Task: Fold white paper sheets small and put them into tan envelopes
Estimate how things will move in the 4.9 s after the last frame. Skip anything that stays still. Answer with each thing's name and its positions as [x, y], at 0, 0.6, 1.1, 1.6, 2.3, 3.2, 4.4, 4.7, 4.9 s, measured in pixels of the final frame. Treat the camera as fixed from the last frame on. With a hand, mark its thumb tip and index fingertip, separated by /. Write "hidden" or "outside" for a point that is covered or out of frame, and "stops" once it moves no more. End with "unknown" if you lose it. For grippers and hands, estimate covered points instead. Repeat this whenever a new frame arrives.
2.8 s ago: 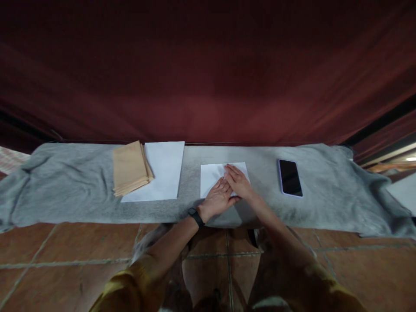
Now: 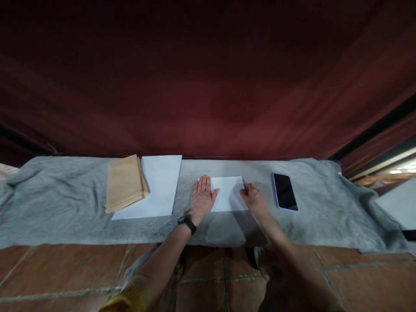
folded white paper sheet: [223, 193] [226, 186] [211, 182] [220, 192] stops
right hand: [243, 190]/[244, 189] [244, 179]/[243, 183] [232, 188]/[231, 186] [242, 194]/[239, 187] [243, 194]/[241, 186] [220, 192]/[224, 181] [228, 192]/[235, 181] stops

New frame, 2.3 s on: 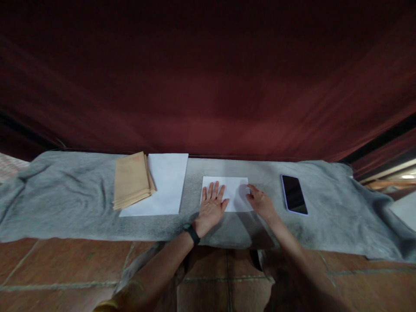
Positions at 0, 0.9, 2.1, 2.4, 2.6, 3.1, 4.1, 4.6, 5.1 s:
left hand: [226, 201]/[224, 187] [218, 193]/[213, 180] [227, 211]/[230, 195] [221, 210]/[226, 201] [220, 210]/[225, 202] [222, 200]/[224, 189] [214, 188]/[205, 177] [212, 183]/[209, 175] [210, 181]/[211, 178]
right hand: [250, 195]/[247, 187] [226, 192]/[230, 181] [235, 193]/[242, 181] [235, 193]/[243, 182] [235, 193]/[243, 182] [226, 192]/[229, 182] [241, 192]/[247, 180] [230, 199]/[231, 186] [230, 200]/[231, 187]

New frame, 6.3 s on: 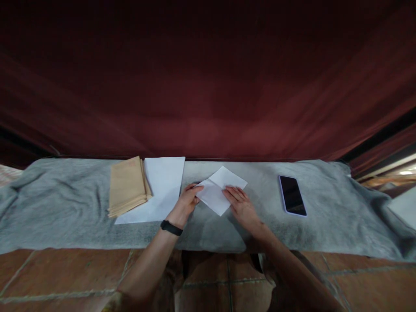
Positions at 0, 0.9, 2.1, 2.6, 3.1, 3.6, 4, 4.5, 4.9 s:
folded white paper sheet: [221, 190] [224, 198] [224, 192] stops
right hand: [234, 203]/[223, 191] [239, 213]/[228, 205] [237, 194]/[239, 194] [238, 194]/[241, 184] [227, 199]/[228, 187] [229, 200]/[228, 187] [236, 199]/[238, 186] [228, 202]/[229, 189] [236, 199]/[238, 186]

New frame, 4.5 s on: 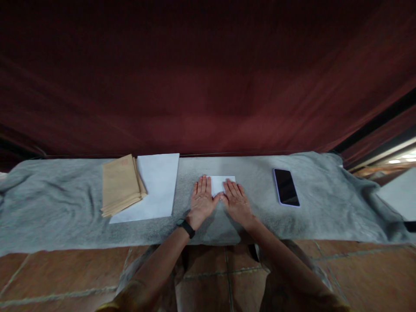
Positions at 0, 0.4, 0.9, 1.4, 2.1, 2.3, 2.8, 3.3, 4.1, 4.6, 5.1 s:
folded white paper sheet: [219, 187] [218, 187] [218, 186] [218, 186] [222, 176] [217, 167] [220, 186] stops
left hand: [219, 193]/[209, 178] [210, 188]/[203, 177] [222, 199]/[224, 188] [225, 201]/[228, 193] [218, 181]/[221, 183] [209, 176]/[206, 181] [206, 191]/[204, 184] [205, 194]/[204, 189] [217, 189]/[211, 177] [218, 191]/[206, 179] [210, 192]/[206, 180]
right hand: [224, 196]/[224, 183] [231, 193]/[233, 181] [232, 193]/[233, 181] [236, 187]/[235, 180] [240, 177]/[237, 172] [231, 180]/[227, 181] [234, 192]/[234, 187] [237, 191]/[235, 187] [223, 191]/[226, 179] [230, 190]/[234, 177] [214, 193]/[216, 181]

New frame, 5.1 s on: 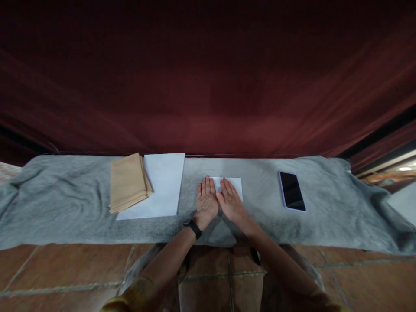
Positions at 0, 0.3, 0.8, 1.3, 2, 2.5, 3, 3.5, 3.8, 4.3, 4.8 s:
left hand: [215, 193]/[211, 181] [217, 193]/[211, 180] [212, 193]/[206, 180] [225, 199]/[222, 185] [220, 199]/[213, 186] [216, 200]/[212, 188] [218, 195]/[220, 182] [218, 192]/[218, 180] [220, 192]/[215, 179] [225, 193]/[216, 179] [218, 192]/[216, 179]
right hand: [219, 194]/[221, 182] [222, 194]/[226, 182] [230, 194]/[235, 181] [230, 194]/[235, 181] [233, 191]/[237, 180] [221, 200]/[222, 188] [224, 197]/[221, 188] [225, 193]/[226, 183] [228, 193]/[234, 181] [237, 193]/[240, 182] [224, 195]/[225, 183]

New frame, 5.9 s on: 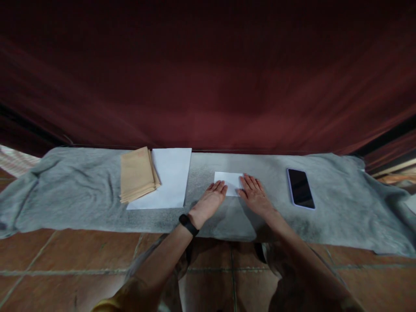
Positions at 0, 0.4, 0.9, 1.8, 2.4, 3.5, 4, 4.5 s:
folded white paper sheet: [230, 185] [231, 179] [225, 171] [230, 186] stops
left hand: [220, 196]/[229, 189] [218, 189]/[225, 185] [233, 187]/[231, 181] [218, 190]/[221, 181] [227, 193]/[229, 179] [226, 198]/[233, 190] [241, 213]/[239, 197] [237, 213]/[236, 200]
right hand: [239, 192]/[241, 179] [249, 178]/[249, 172] [236, 182]/[233, 182] [247, 186]/[245, 180] [229, 191]/[229, 179] [243, 195]/[243, 182] stops

